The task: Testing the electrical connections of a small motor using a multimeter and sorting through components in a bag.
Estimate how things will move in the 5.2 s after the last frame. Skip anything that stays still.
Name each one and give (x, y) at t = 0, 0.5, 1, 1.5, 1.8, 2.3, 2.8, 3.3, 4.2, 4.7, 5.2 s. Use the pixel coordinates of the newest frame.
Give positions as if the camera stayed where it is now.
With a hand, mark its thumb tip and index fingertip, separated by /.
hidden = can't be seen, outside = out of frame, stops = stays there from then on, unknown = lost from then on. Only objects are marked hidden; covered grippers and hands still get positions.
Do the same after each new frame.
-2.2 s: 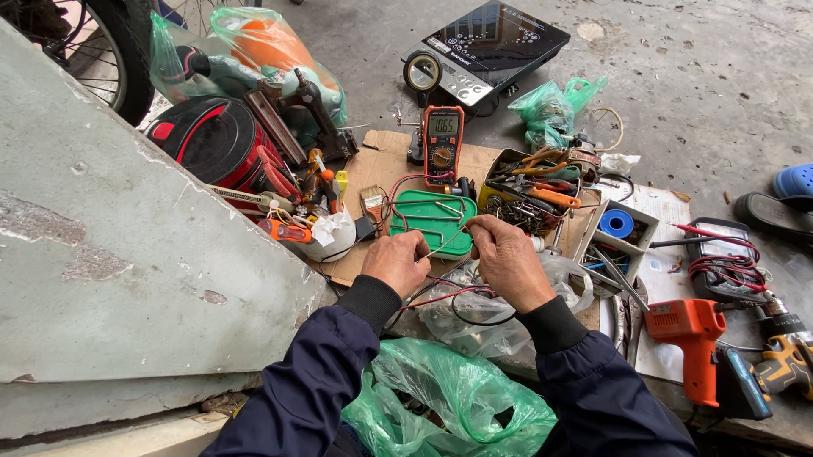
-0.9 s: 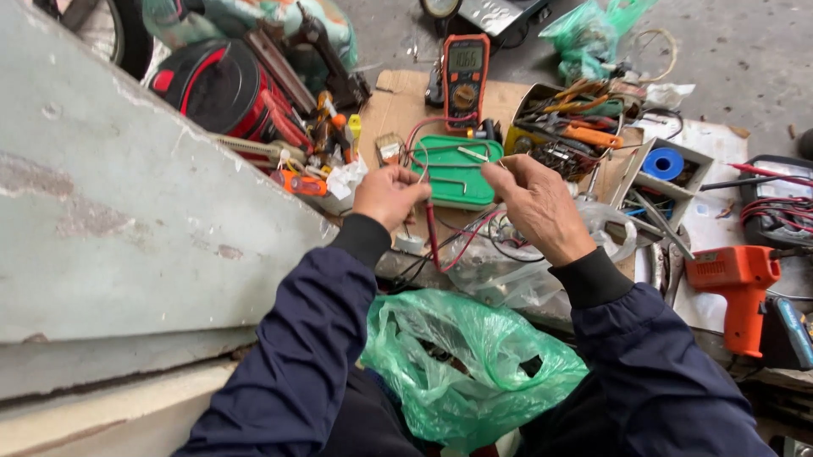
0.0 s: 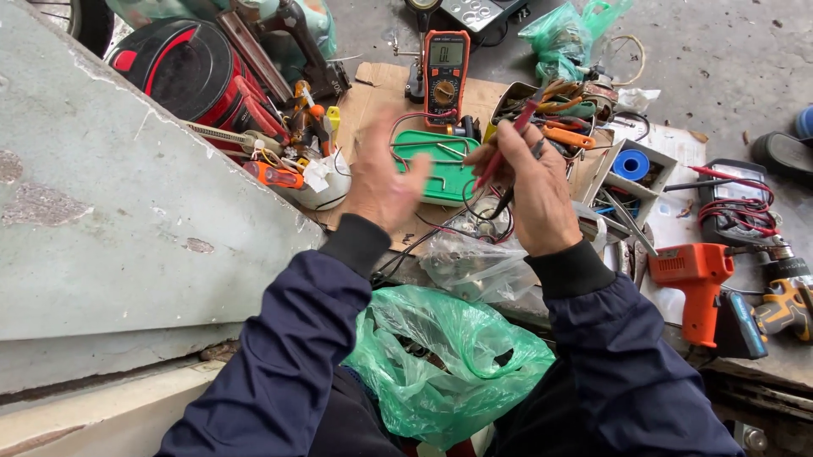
red multimeter probe: (506, 143) (512, 164) (464, 157) (436, 207) (409, 124) (339, 91) (349, 103) stops
black multimeter probe: (513, 188) (488, 232) (503, 295) (503, 295) hidden hidden hidden hidden hidden hidden hidden
clear plastic bag of parts: (485, 260) (485, 260) (485, 260) (496, 251) (492, 250) (501, 249) (525, 237) (509, 247) (488, 261) (457, 258) (460, 264)
left hand: (420, 152)/(399, 108) (487, 201)/(491, 208) (457, 191)/(453, 196) (438, 235)/(420, 218) (413, 134)/(407, 134) (420, 128)/(391, 95) (509, 241)/(494, 244) (471, 234)/(450, 219) (459, 247)/(436, 272) (514, 276)/(481, 229) (457, 232)/(471, 264)
right hand: (507, 125)/(495, 142) (516, 142)/(503, 158) (493, 158)/(488, 151) (531, 251)/(548, 213) (546, 258)/(559, 213) (572, 239)/(595, 210) (596, 209)/(592, 196) (562, 208)/(551, 187) (534, 215)/(517, 205) (478, 265)/(459, 254) (479, 250)/(478, 241)

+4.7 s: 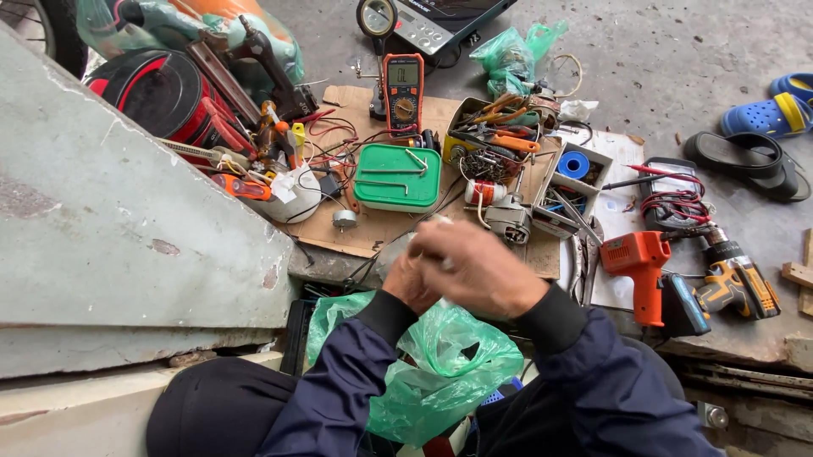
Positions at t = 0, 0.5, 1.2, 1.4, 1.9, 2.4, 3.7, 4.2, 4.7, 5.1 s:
clear plastic bag of parts: (413, 250) (419, 259) (417, 258) (423, 259) (443, 257) (424, 254) (426, 257) (416, 255) stops
left hand: (469, 267)/(439, 227) (416, 231)/(432, 261) (425, 263)/(434, 271) (425, 251)/(426, 246) (442, 231)/(421, 242) (405, 318)/(392, 339) (435, 244)/(430, 245) (432, 252)/(425, 261) (421, 231)/(432, 238) (435, 254)/(436, 239)
right hand: (429, 253)/(412, 245) (435, 245)/(434, 237) (426, 226)/(418, 239) (427, 218)/(429, 243) (444, 209)/(444, 236) (448, 198)/(460, 210) (428, 202)/(431, 226) (406, 217)/(419, 233) (435, 240)/(439, 239) (444, 247)/(446, 250)

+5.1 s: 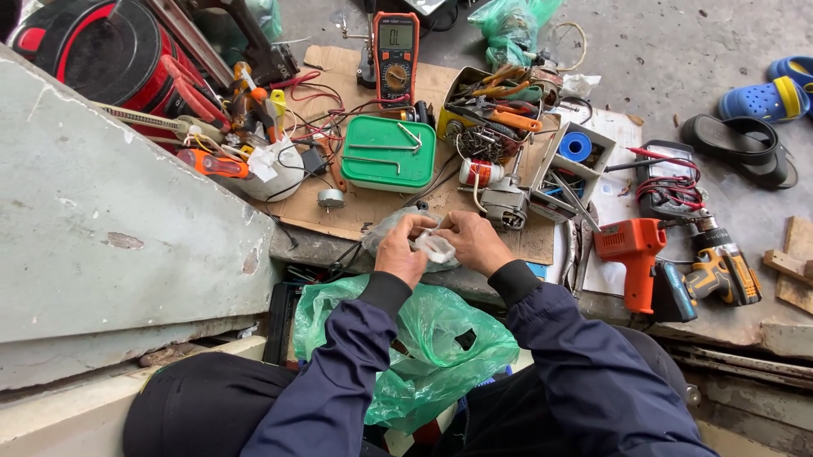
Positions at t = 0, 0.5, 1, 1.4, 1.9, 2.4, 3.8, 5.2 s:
clear plastic bag of parts: (413, 241) (420, 244) (422, 258) (415, 260) (413, 251) (408, 251) (403, 328) (393, 353)
large green plastic bag of components: (417, 348) (417, 348) (417, 348) (417, 348) (417, 348) (417, 348) (371, 370) (388, 341)
left hand: (432, 242)/(433, 225) (425, 245)/(451, 230) (414, 246)/(427, 229) (416, 244)/(417, 230) (396, 262)/(397, 256) (354, 285)/(332, 250) outside (322, 391)/(329, 396)
right hand: (440, 234)/(442, 236) (439, 221)/(443, 223) (432, 233)/(418, 227) (427, 239)/(421, 239) (430, 233)/(431, 229) (405, 265)/(409, 233) (416, 337)/(416, 320) (443, 287)/(450, 286)

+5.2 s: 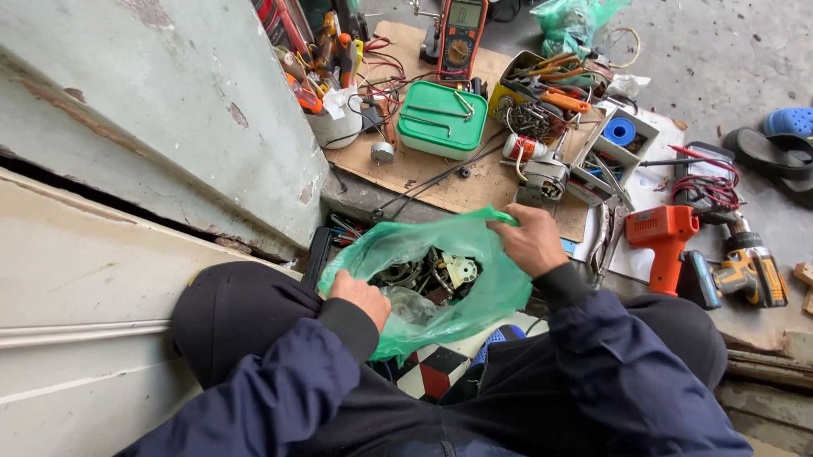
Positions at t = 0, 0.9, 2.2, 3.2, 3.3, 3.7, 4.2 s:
large green plastic bag of components: (426, 279) (495, 305) (458, 302) (464, 309) (479, 316) (477, 310) (491, 310)
left hand: (364, 309)/(368, 318) (418, 200)/(371, 152) (473, 339)/(502, 304) (425, 262)/(426, 230) (468, 282)/(476, 241) (505, 305)/(564, 272) (517, 315)/(513, 302)
right hand: (487, 228)/(493, 229) (621, 305)/(624, 284) (508, 322)/(529, 284) (513, 305)/(527, 272) (513, 305)/(525, 271) (504, 305)/(524, 266) (551, 294)/(568, 259)

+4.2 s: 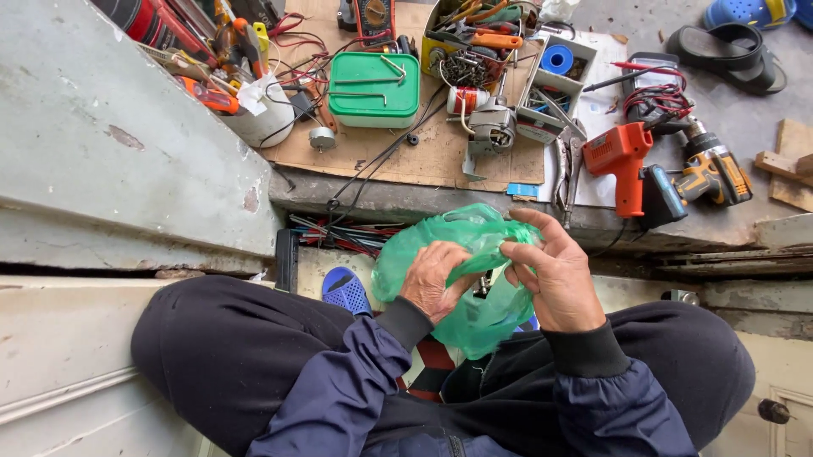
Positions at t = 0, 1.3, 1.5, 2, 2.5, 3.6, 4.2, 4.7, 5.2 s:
large green plastic bag of components: (460, 274) (453, 273) (450, 273) (448, 271) (445, 278) (434, 299) (430, 297) (432, 299) (437, 289)
left hand: (482, 274)/(476, 262) (496, 247)/(474, 273) (504, 233)/(472, 260) (478, 239)/(485, 241) (442, 294)/(457, 292) (441, 261)/(449, 251) (442, 266)/(455, 265) (442, 267)/(446, 259) (453, 266)/(450, 257)
right hand: (503, 247)/(515, 207) (502, 211)/(486, 195) (495, 234)/(495, 216) (480, 257)/(482, 248) (474, 244)/(458, 241) (457, 255)/(456, 245) (456, 276)/(451, 267) (457, 252)/(452, 262) (467, 233)/(464, 242)

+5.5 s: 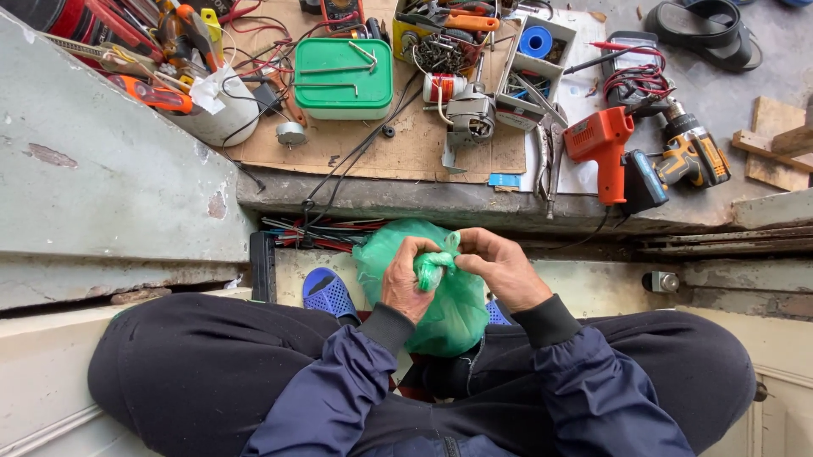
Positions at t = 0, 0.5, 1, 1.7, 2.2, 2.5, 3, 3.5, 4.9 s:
left hand: (443, 267)/(435, 253) (446, 263)/(447, 247) (449, 266)/(451, 248) (451, 263)/(449, 246) (449, 271)/(432, 247) (443, 268)/(430, 252) (462, 289)/(440, 292) (435, 303)/(421, 321) (416, 266)/(432, 303)
right hand: (458, 261)/(450, 237) (461, 241)/(459, 228) (518, 185)/(510, 174) (485, 231)/(479, 210) (457, 233)/(460, 250) (458, 234)/(455, 246) (475, 238)/(472, 245) (468, 223)/(464, 230) (474, 227)/(459, 235)

